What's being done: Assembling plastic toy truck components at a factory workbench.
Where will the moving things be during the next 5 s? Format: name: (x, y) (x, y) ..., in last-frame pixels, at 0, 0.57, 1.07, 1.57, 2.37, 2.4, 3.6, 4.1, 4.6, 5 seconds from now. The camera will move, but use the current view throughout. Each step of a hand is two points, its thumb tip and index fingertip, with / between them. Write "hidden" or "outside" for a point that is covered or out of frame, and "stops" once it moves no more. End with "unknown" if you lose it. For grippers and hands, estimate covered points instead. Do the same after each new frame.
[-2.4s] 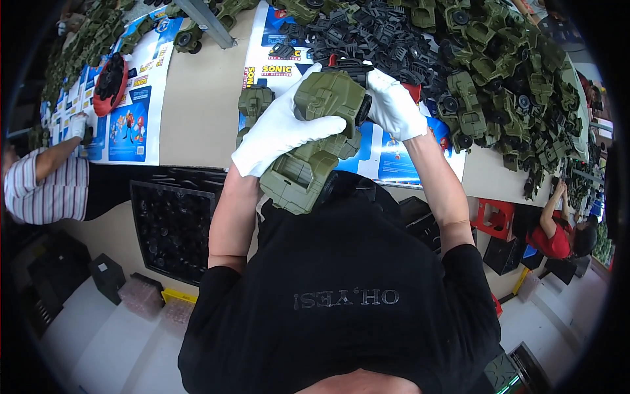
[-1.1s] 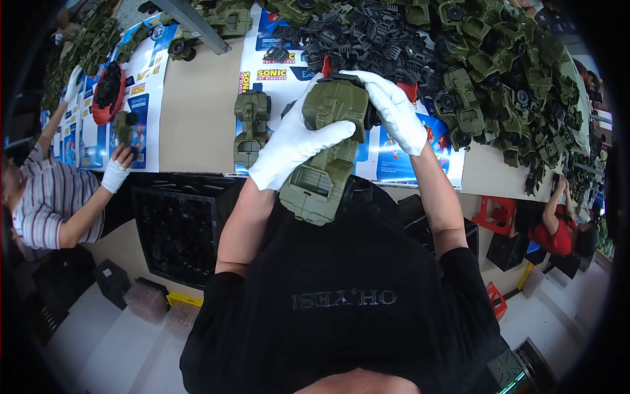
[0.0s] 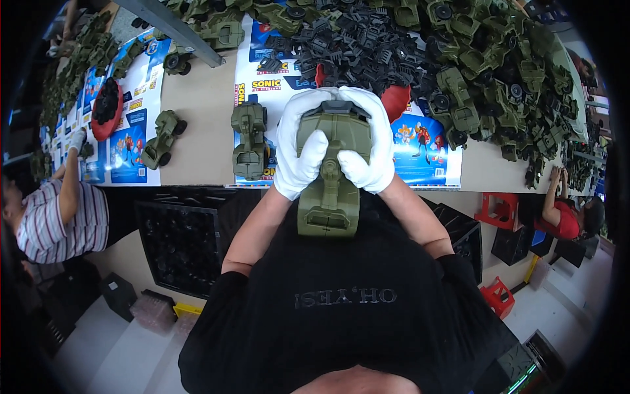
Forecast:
green toy truck: (332, 169) (350, 135) (347, 119) (326, 133) (235, 141) (239, 138) (557, 93) (574, 97) hidden hidden
green toy truck: (250, 141) (250, 141) (250, 141) (250, 141) (250, 141) (250, 141) (596, 134) (589, 109) hidden hidden
green toy truck: (334, 157) (334, 157) hidden hidden (303, 118) (300, 118) (581, 105) (585, 100) hidden hidden
black plastic truck grille: (337, 106) (365, 89) (373, 110) (358, 153) hidden hidden hidden hidden hidden hidden
left hand: (330, 134)/(326, 98) (352, 153)/(338, 74) (317, 125)/(329, 86) (324, 138)/(339, 126) (237, 136)/(236, 121) (240, 134)/(239, 120) (567, 77)/(559, 82) (585, 85)/(570, 77) (561, 73)/(553, 63) (566, 67)/(561, 52)
right hand: (330, 155)/(347, 92) (348, 142)/(375, 78) (404, 85)/(370, 68) (386, 85)/(344, 102) (301, 153)/(321, 123) (296, 151)/(319, 122) (584, 127)/(584, 116) (588, 113)/(587, 112) (563, 72)/(562, 69) (553, 60)/(554, 62)

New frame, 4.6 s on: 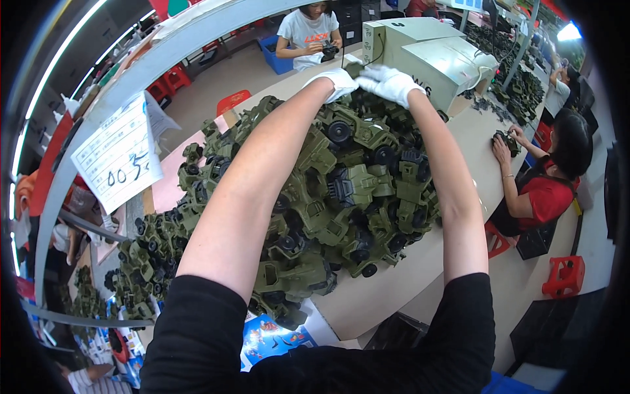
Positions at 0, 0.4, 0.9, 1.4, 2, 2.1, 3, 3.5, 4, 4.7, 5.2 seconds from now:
green toy truck: (153, 368) (153, 368) (153, 368) (158, 363) (209, 368) (214, 365) (191, 381) (198, 381) (193, 388) (190, 392) (224, 359)
black plastic truck grille: hidden hidden hidden hidden hidden (225, 331) (195, 344) (202, 341) (189, 358) (178, 366) hidden
left hand: (360, 86)/(347, 89) (258, 156)/(252, 136) (183, 358)/(184, 359) (168, 367)/(155, 356) (217, 365)/(212, 356) (222, 363)/(213, 351) (196, 378)/(185, 349) (192, 374)/(193, 349) (191, 380)/(185, 355) (173, 371)/(180, 362) (209, 382)/(184, 346)
right hand: (358, 83)/(364, 72) (339, 90)/(352, 83) (400, 152)/(400, 133) (241, 359)/(240, 353) (219, 343)/(230, 324) (222, 341)/(231, 324) (195, 341)/(190, 338) (200, 338)/(197, 338) (188, 360)/(188, 349) (185, 377)/(177, 363) (195, 342)/(191, 339)

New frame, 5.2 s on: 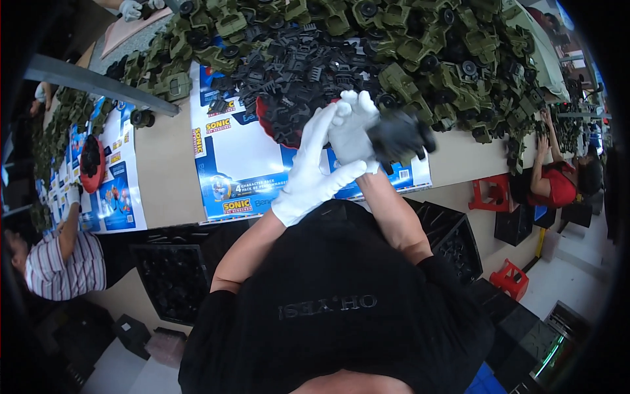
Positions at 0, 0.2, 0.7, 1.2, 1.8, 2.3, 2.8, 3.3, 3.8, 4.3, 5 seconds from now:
green toy truck: (399, 136) (404, 161) (409, 166) (540, 85) hidden hidden hidden hidden hidden hidden hidden
green toy truck: hidden hidden hidden hidden (232, 15) (232, 15) outside (237, 89) (239, 145) (253, 158) (243, 172)
left hand: (361, 170)/(324, 103) (345, 130)/(331, 109) (354, 170)/(351, 171) (353, 160)/(353, 156) (284, 137)/(281, 136) (212, 105)/(207, 104) (220, 139)/(221, 137) (230, 96)/(235, 88) (231, 142)/(222, 130) (249, 143)/(217, 135) (250, 158)/(243, 121)
right hand: (346, 103)/(333, 98) (349, 121)/(345, 113) (406, 163)/(433, 150) (553, 96)/(558, 95) (508, 93)/(508, 87) (275, 74)/(281, 60) (237, 15)/(265, 1) (266, 118)/(261, 74) (301, 125)/(298, 93) (270, 110)/(273, 91) (286, 100)/(276, 88)

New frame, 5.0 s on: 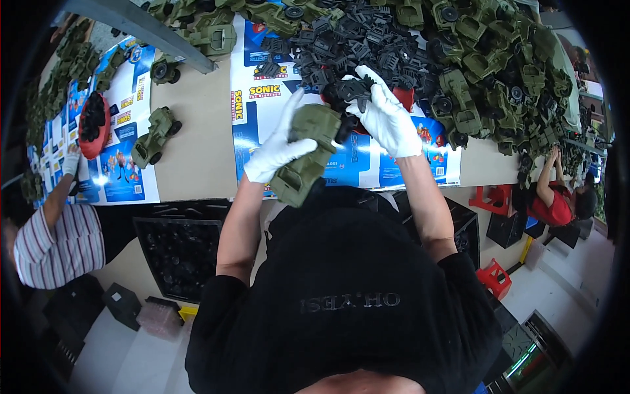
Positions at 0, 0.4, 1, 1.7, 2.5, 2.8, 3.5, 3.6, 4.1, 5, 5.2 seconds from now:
green toy truck: (305, 155) (328, 175) (331, 185) (343, 188) (268, 122) (324, 129) (576, 69) (570, 70) hidden hidden hidden
green toy truck: hidden hidden hidden hidden hidden hidden hidden hidden outside (334, 26) (323, 57)
black plastic truck grille: (354, 91) (355, 106) (356, 115) (355, 126) hidden hidden hidden hidden hidden hidden hidden
left hand: (318, 141)/(304, 95) (341, 155)/(331, 104) (345, 157)/(334, 111) (347, 149)/(348, 114) (313, 97)/(308, 86) (302, 85)/(304, 69) (312, 89)/(312, 83) (302, 89)/(302, 84) outside (332, 49)/(334, 29) (340, 89)/(322, 64)
right hand: (374, 88)/(356, 70) (372, 106)/(350, 100) (379, 121)/(353, 111) (343, 186)/(362, 113) (375, 97)/(360, 88) (350, 164)/(349, 125) (580, 77)/(576, 78) (571, 80)/(569, 85) (469, 111)/(467, 100) (410, 76)/(409, 55) (357, 108)/(384, 58)

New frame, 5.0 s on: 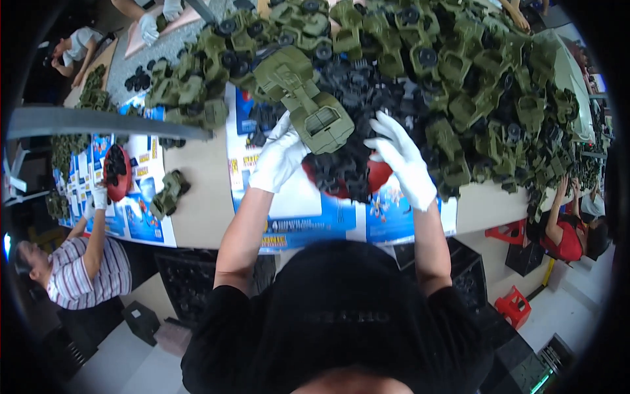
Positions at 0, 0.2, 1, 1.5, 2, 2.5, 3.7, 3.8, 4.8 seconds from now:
green toy truck: (303, 100) (292, 138) (452, 61) hidden hidden hidden hidden hidden hidden
green toy truck: (215, 54) (215, 54) (215, 54) (215, 54) (211, 50) (270, 171) (283, 234) (284, 232) (328, 241)
black plastic truck grille: hidden hidden hidden hidden hidden hidden (371, 125) (371, 123) (356, 174)
left hand: (302, 127)/(306, 102) (311, 165)/(297, 139) (320, 185)/(323, 169) (254, 76)/(243, 65) (225, 56)/(200, 57) (276, 195)/(257, 168) (253, 202)/(295, 193) (260, 197)/(295, 189) (334, 189)/(338, 160)
right hand: (376, 149)/(381, 119) (321, 188)/(352, 130) (478, 107)/(474, 100) (594, 96)/(589, 90) (536, 113)/(539, 104) (336, 120)/(321, 97) (370, 124)/(383, 107) (368, 126)/(380, 108) (378, 169)/(356, 160)

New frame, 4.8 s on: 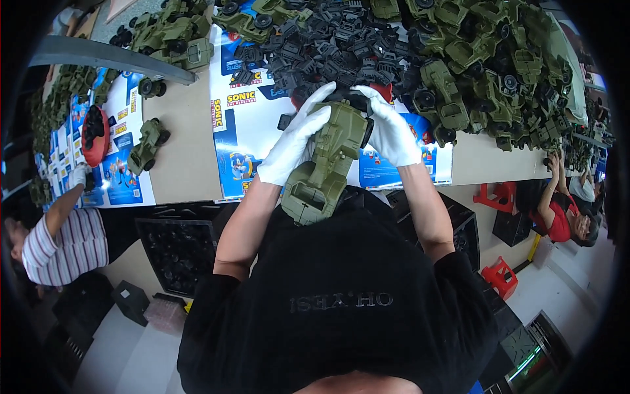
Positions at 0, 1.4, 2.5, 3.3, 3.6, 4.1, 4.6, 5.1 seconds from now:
green toy truck: (327, 161) (328, 165) (355, 164) (402, 133) (417, 145) (453, 124) (585, 90) hidden
black plastic truck grille: (352, 99) (353, 99) (354, 111) (376, 144) (386, 158) (439, 88) hidden hidden
left hand: (330, 109)/(332, 87) (333, 103)/(340, 93) (336, 116)/(346, 101) (371, 174)/(367, 91) (380, 186)/(386, 102) (416, 115)/(406, 75) (342, 96)/(345, 92) (316, 55)/(314, 52)
right hand: (377, 93)/(352, 87) (377, 109)/(350, 94) (355, 138)/(362, 104) (371, 175)/(408, 96) (376, 167)/(411, 106) (423, 151)/(437, 129) (587, 94)/(577, 89) (560, 111)/(557, 103)

